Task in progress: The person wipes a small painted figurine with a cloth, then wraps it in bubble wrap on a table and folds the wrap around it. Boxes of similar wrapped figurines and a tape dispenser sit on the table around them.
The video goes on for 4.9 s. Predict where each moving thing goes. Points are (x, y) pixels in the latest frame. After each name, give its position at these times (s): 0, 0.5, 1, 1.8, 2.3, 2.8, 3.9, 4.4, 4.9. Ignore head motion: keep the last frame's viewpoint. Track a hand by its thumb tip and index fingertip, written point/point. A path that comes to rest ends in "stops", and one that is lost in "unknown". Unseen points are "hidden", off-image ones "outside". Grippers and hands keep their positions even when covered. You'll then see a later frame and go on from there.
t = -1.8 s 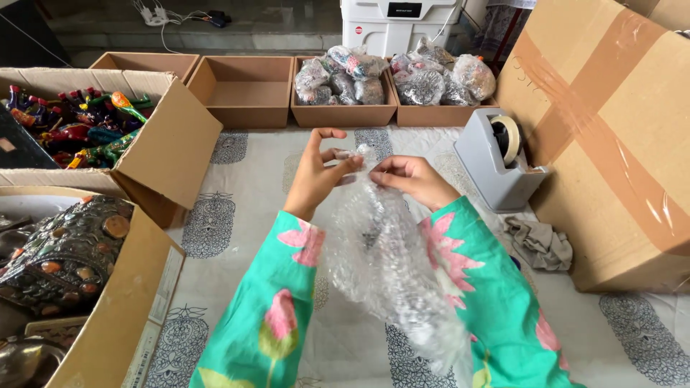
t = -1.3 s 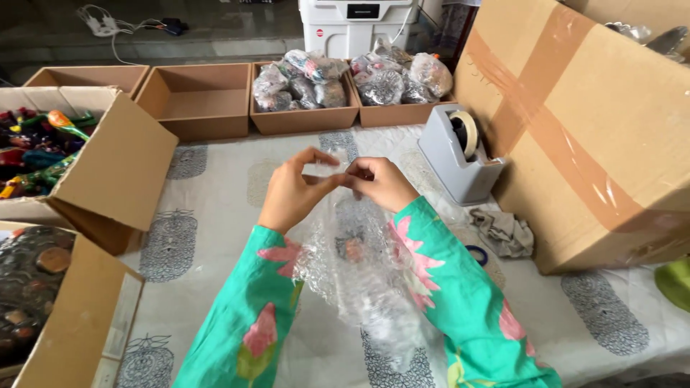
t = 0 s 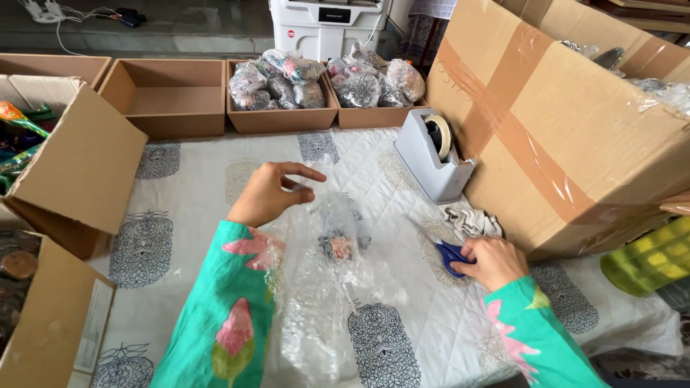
clear bubble wrap sheet: (329, 275) (314, 287) (303, 288) (302, 294) (318, 298) (340, 297) hidden hidden hidden
blue-handled scissors: (440, 248) (375, 198) (362, 224) (347, 222) (403, 199) (416, 210) stops
left hand: (313, 198)/(322, 182) (313, 206)/(320, 162) (312, 215)/(325, 169) (320, 225)/(335, 182) (322, 235)/(338, 182) (332, 247)/(352, 191) unknown
right hand: (454, 267)/(466, 257) (382, 215)/(380, 205) (378, 251)/(371, 239) (362, 249)/(368, 245) (413, 223)/(431, 204) (419, 210)/(426, 202) outside outside outside

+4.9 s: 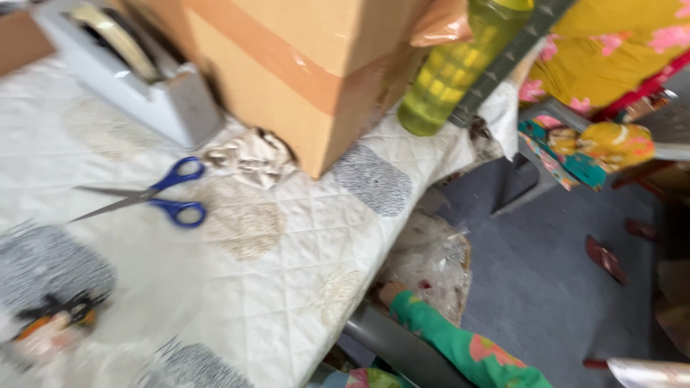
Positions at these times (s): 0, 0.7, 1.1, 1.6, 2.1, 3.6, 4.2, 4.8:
clear bubble wrap sheet: hidden outside (71, 354) (52, 348) (31, 362) (54, 328) (43, 361) (48, 382)
right hand: (384, 307)/(381, 301) (29, 273)/outside outside outside outside outside outside outside

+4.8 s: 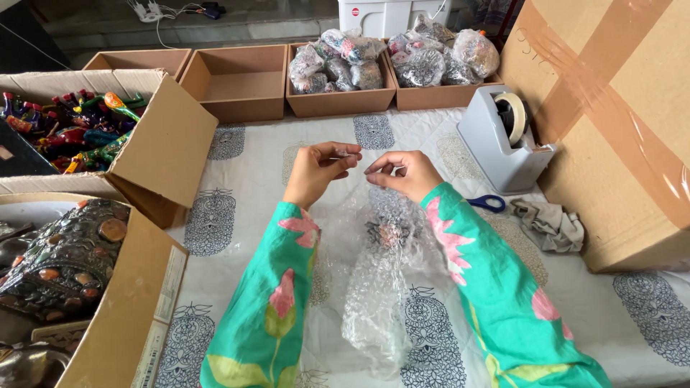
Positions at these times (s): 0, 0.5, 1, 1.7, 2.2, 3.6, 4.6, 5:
clear bubble wrap sheet: (375, 264) (416, 271) (385, 243) (373, 248) (372, 235) (392, 220) (373, 204) (372, 208)
left hand: (352, 160)/(355, 149) (356, 174)/(383, 153) (357, 173)/(358, 152) (351, 188)/(345, 166) (366, 191)/(361, 143) (351, 172)/(344, 152) (296, 131)/(296, 129) (312, 120)/(310, 126)
right hand: (371, 181)/(369, 176) (383, 189)/(382, 188) (392, 159)/(394, 155) (379, 185)/(371, 138) (396, 149)/(400, 147) (408, 153)/(407, 123) (389, 175)/(407, 170) (383, 166)/(375, 145)

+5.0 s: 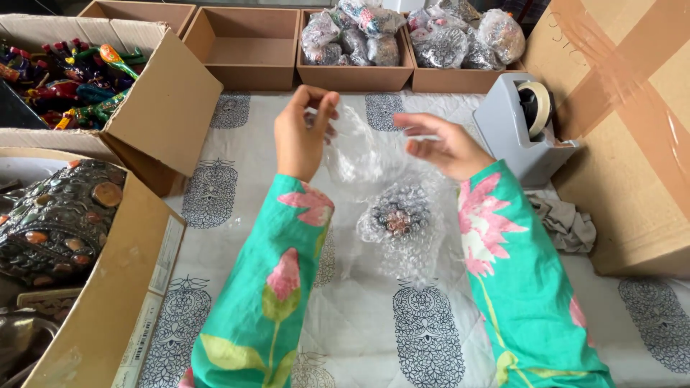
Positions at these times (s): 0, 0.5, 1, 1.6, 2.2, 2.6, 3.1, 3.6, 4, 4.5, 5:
clear bubble wrap sheet: (388, 194) (380, 225) (398, 211) (447, 200) (405, 182) (413, 207) (422, 178) (422, 179) (473, 190) (443, 225) (426, 232)
left hand: (333, 95)/(330, 102) (341, 101)/(331, 108) (283, 102)/(291, 109) (239, 88)/(270, 104) (373, 128)/(365, 128) (388, 137)/(382, 130) (396, 159)/(379, 115) (352, 121)/(348, 131) (313, 103)/(307, 104) (371, 119)/(371, 131) (397, 147)/(385, 146)
right hand: (404, 151)/(396, 128) (378, 195)/(367, 182) (405, 171)/(394, 164) (454, 153)/(444, 147) (432, 139)/(419, 137) (410, 154)/(404, 118) (440, 111)/(440, 108) (458, 107)/(456, 101) (461, 115)/(459, 109) (413, 128)/(416, 129) (416, 127)/(412, 126)

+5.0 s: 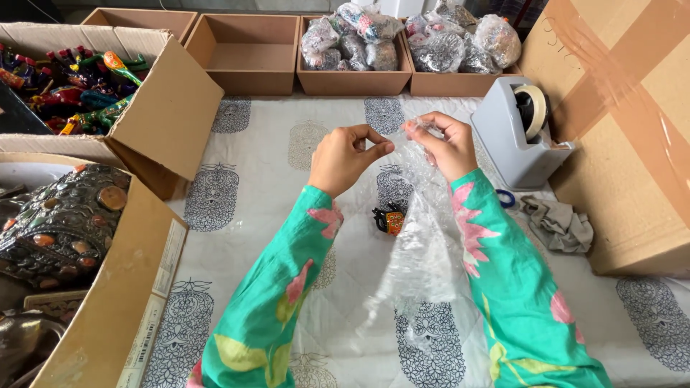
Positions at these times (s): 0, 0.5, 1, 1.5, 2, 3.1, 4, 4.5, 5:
clear bubble wrap sheet: (424, 232) (424, 232) (425, 240) (434, 230) (429, 235) (419, 243) (406, 238) (409, 235) (430, 239)
left hand: (393, 148)/(381, 147) (387, 136)/(381, 144) (390, 141)/(380, 140) (388, 139)/(382, 134) (394, 146)/(388, 139) (380, 168)/(385, 164) (394, 154)/(388, 148) stops
right hand: (412, 129)/(408, 127) (407, 131)/(407, 129) (409, 131)/(404, 130) (409, 133)/(405, 140) (402, 137)/(401, 143) (397, 144)/(400, 153) (395, 141)/(394, 146) (399, 144)/(400, 150) (405, 141)/(397, 143)

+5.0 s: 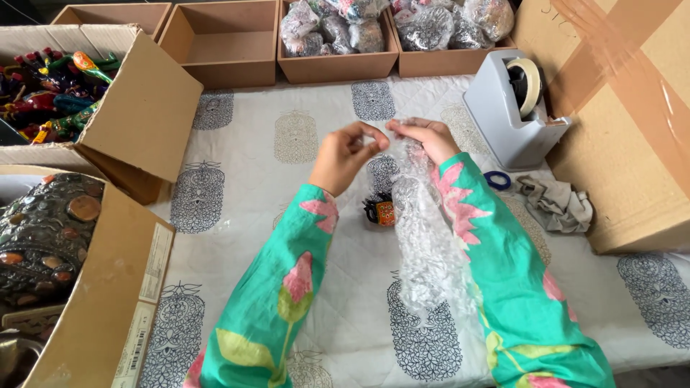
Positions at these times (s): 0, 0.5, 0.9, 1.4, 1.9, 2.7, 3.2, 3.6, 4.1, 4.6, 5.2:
clear bubble wrap sheet: (426, 226) (409, 227) (424, 229) (409, 218) (413, 223) (433, 228) (432, 225) (423, 225) (424, 224) (411, 227) (393, 231)
left hand: (383, 145)/(378, 140) (389, 146)/(383, 142) (380, 154)/(384, 148) (361, 138)/(357, 134) (376, 149)/(362, 154) (369, 148)/(357, 146) (365, 151)/(370, 153) (362, 148)/(370, 149) (342, 124)/(354, 132) (375, 138)/(367, 142) (296, 121)/(302, 121)
right hand: (397, 126)/(389, 129) (389, 127)/(390, 134) (400, 127)/(398, 132) (398, 123)/(398, 120) (400, 122)/(403, 119) (394, 134)/(386, 129) (394, 159)/(391, 139) (389, 162)/(391, 143) (396, 143)/(393, 139) (383, 142)/(385, 134) (387, 152)/(376, 149)

